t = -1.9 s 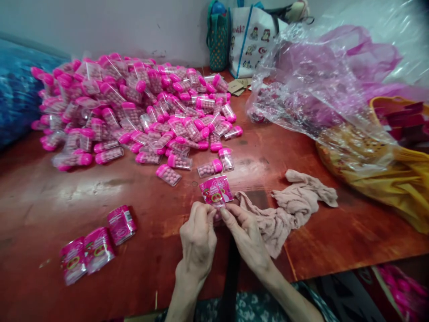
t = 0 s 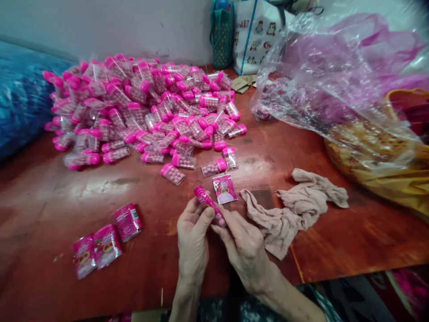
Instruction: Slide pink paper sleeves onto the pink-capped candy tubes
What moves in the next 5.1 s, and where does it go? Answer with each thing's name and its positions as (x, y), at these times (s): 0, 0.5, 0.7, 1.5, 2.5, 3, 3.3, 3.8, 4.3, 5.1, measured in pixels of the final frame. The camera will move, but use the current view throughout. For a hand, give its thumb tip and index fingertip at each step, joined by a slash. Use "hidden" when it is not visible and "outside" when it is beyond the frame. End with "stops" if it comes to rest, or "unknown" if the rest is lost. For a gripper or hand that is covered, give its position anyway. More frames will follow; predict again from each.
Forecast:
candy tube in pink sleeve: (210, 206) (209, 205) (207, 205) (224, 193) (236, 205) (241, 199) (237, 200) (239, 203) (239, 225) (260, 203)
left hand: (215, 207)/(208, 196) (216, 209)/(210, 194) (206, 205)/(207, 192) (229, 217)/(224, 197) (227, 216)/(226, 215) (234, 219)/(235, 216) (231, 217)/(232, 216) (221, 214)/(224, 209) (221, 219)/(219, 224) (225, 216)/(235, 211)
right hand: (220, 226)/(213, 207) (226, 222)/(218, 206) (219, 225)/(219, 206) (231, 207)/(225, 209) (235, 204)/(232, 215) (231, 203)/(231, 205) (228, 205)/(227, 205) (233, 208)/(233, 201) (228, 225)/(224, 218) (267, 202)/(247, 198)

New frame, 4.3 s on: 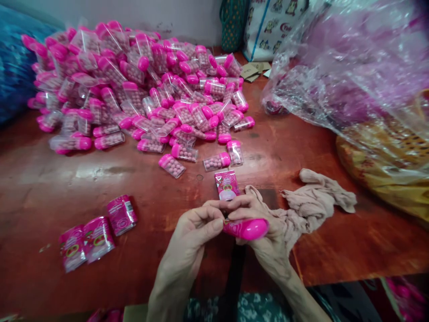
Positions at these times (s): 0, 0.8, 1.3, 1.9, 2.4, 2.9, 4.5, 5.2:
candy tube in pink sleeve: (246, 229) (274, 207) (268, 231) (242, 218) (278, 198) (250, 203) hidden hidden
candy tube in pink sleeve: (99, 239) (99, 239) (99, 239) (99, 239) (99, 239) (99, 239) (92, 246) hidden
left hand: (226, 220)/(224, 225) (232, 220)/(243, 215) (244, 246)/(266, 242) (224, 236)/(238, 237) (208, 229)/(215, 225) (241, 232)/(242, 236) (136, 202)/(120, 193) unknown
right hand: (233, 227)/(230, 220) (284, 208)/(257, 200) (285, 232)/(253, 217) (257, 209)/(247, 195) (283, 197)/(274, 199) (262, 198)/(253, 194) (226, 192)/(223, 193) (228, 193)/(227, 193)

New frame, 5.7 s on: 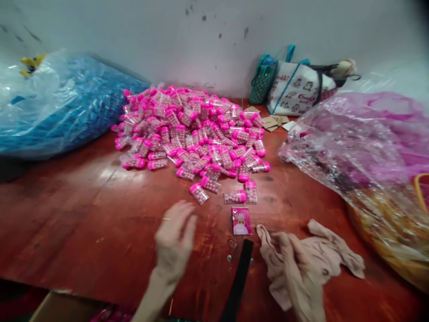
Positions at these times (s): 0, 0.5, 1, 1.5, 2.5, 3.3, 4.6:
stack of pink sleeves: (241, 221) (241, 221) (245, 220) (242, 218) (244, 219) (256, 217) (237, 211)
pink printed sleeve: hidden hidden hidden hidden hidden (235, 218) (233, 229)
left hand: (195, 220)/(198, 210) (283, 268)/(288, 261) (243, 217)/(249, 211) (236, 221)/(242, 216) (248, 215)/(248, 214) (239, 216)/(240, 214) (238, 220)/(235, 223)
right hand: (283, 241)/(275, 239) (294, 270)/(290, 253) (291, 248)/(287, 243) (254, 218)/(253, 227) (255, 223)/(250, 234) (263, 220)/(256, 222) (238, 230)/(231, 238)

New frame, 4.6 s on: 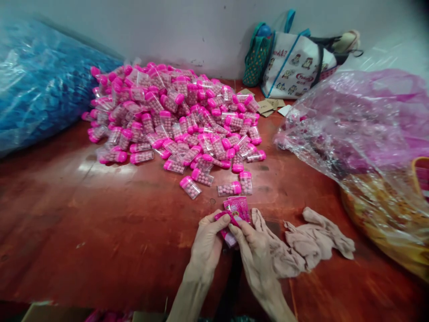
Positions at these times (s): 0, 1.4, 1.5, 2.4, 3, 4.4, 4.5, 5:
pink printed sleeve: (227, 225) (210, 196) (208, 197) (218, 211) (206, 203) (210, 198) (211, 197) (216, 195)
pink-capped candy tube: (229, 189) (224, 184) (222, 184) (251, 190) (239, 207) (225, 223) (226, 221) (233, 218)
left hand: (233, 216)/(229, 219) (216, 192)/(213, 184) (215, 191)/(212, 184) (225, 202)/(225, 194) (202, 190)/(205, 189) (214, 190)/(215, 191) (213, 190)/(215, 193) (228, 204)/(223, 192)
right hand: (233, 226)/(226, 235) (228, 185)/(229, 177) (228, 183)/(228, 177) (258, 195)/(263, 179) (239, 212)/(242, 195) (227, 229)/(230, 204) (228, 227)/(230, 206) (239, 225)/(237, 205)

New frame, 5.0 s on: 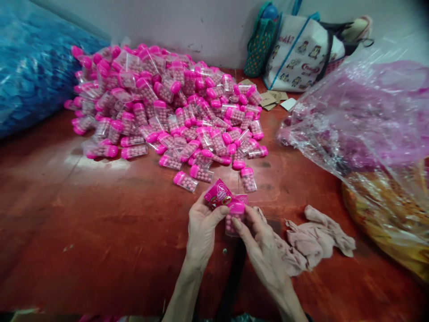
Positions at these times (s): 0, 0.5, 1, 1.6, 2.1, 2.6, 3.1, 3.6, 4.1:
pink printed sleeve: (217, 195) (215, 192) (222, 192) (222, 189) (220, 189) (222, 187) (224, 185) (217, 186) (210, 187)
pink-capped candy tube: (235, 218) (229, 221) (229, 219) (230, 219) (227, 216) (229, 216) (227, 212) (224, 213) (219, 210)
left hand: (230, 205)/(224, 191) (228, 197)/(234, 196) (231, 200)/(240, 199) (230, 199)/(238, 197) (228, 200)/(236, 197) unknown
right hand: (241, 225)/(239, 205) (236, 226)/(232, 204) (236, 225)/(231, 209) (234, 223)/(230, 212) (232, 225)/(226, 214) (233, 221)/(226, 214) (230, 218)/(224, 213) (229, 215)/(222, 218) (224, 218)/(218, 212)

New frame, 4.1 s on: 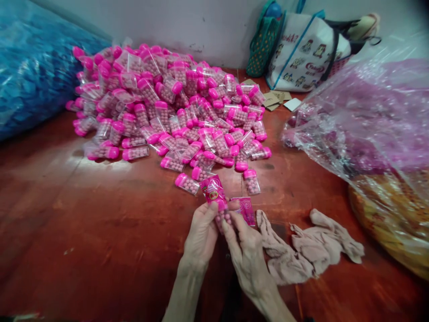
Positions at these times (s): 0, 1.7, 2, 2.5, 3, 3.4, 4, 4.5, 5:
pink printed sleeve: (213, 191) (272, 209) (273, 215) (263, 206) (267, 207) (258, 209) (253, 207) (238, 206) (221, 203)
pink-capped candy tube: (223, 215) (252, 226) (255, 235) (251, 239) (253, 238) (246, 234) (245, 234) (251, 221) (242, 222)
left hand: (219, 200)/(229, 202) (259, 234)/(261, 240) (262, 245)/(265, 247) (252, 234)/(258, 244) (254, 234)/(258, 242) (249, 231)/(252, 239) (247, 230)/(250, 229) (251, 225)/(249, 213) (231, 211)/(234, 221)
right hand: (228, 223)/(221, 216) (261, 224)/(256, 224) (256, 228)/(253, 228) unknown

